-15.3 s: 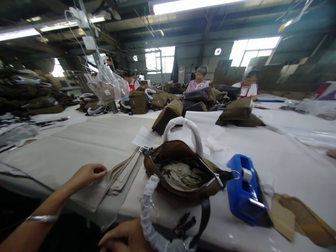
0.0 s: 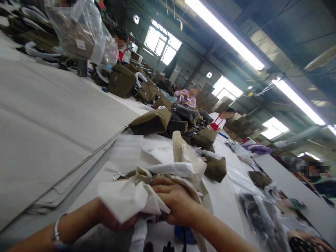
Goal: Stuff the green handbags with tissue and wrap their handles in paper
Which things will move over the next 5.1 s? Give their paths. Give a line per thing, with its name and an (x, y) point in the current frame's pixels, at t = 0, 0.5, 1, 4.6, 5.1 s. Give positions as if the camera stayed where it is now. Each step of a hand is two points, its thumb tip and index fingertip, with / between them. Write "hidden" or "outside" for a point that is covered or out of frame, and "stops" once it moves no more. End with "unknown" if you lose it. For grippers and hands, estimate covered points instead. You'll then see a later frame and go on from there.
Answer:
olive green handbag with white-wrapped handles: (152, 206) (140, 194) (155, 178) (132, 188) (146, 193)
beige tissue paper sheet: (160, 183) (168, 171) (163, 185) hidden (187, 176)
right hand: (153, 215)/(144, 208) (160, 196)/(154, 195) (159, 211)/(146, 196) unknown

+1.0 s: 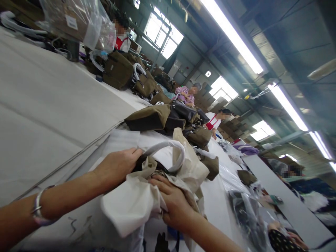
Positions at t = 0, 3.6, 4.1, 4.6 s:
olive green handbag with white-wrapped handles: (152, 178) (127, 189) (142, 192) (136, 190)
beige tissue paper sheet: (160, 185) hidden (184, 176) (177, 173)
left hand: (134, 161)/(138, 162) (125, 179)/(130, 161) (119, 186)/(125, 163) (126, 174)/(130, 155)

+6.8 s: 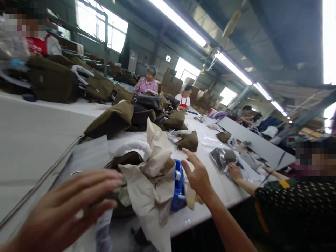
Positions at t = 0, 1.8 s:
beige tissue paper sheet: (151, 182) (163, 165)
left hand: (113, 203)/(119, 183) (159, 169)/(165, 152)
right hand: (180, 159)/(178, 151) (169, 164)/(169, 155)

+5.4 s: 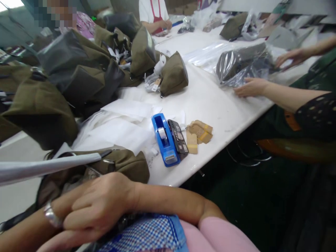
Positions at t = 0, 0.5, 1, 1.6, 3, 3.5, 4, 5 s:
olive green handbag with white-wrapped handles: hidden (76, 205) (82, 223) (71, 220) (88, 206) (82, 213) outside outside
beige tissue paper sheet: hidden (98, 189) outside outside hidden hidden hidden hidden

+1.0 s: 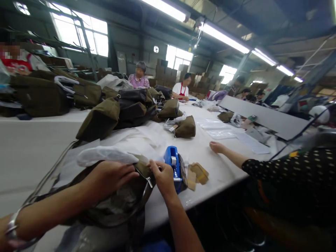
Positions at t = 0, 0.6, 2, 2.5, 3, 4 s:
olive green handbag with white-wrapped handles: (116, 196) (109, 191) (115, 189) (110, 193) (102, 204) (106, 195)
right hand: (150, 160)/(145, 168) (152, 166)/(149, 171) (166, 153)/(164, 161) (158, 175)/(163, 163) (130, 201)/(114, 199) (132, 175)/(134, 155)

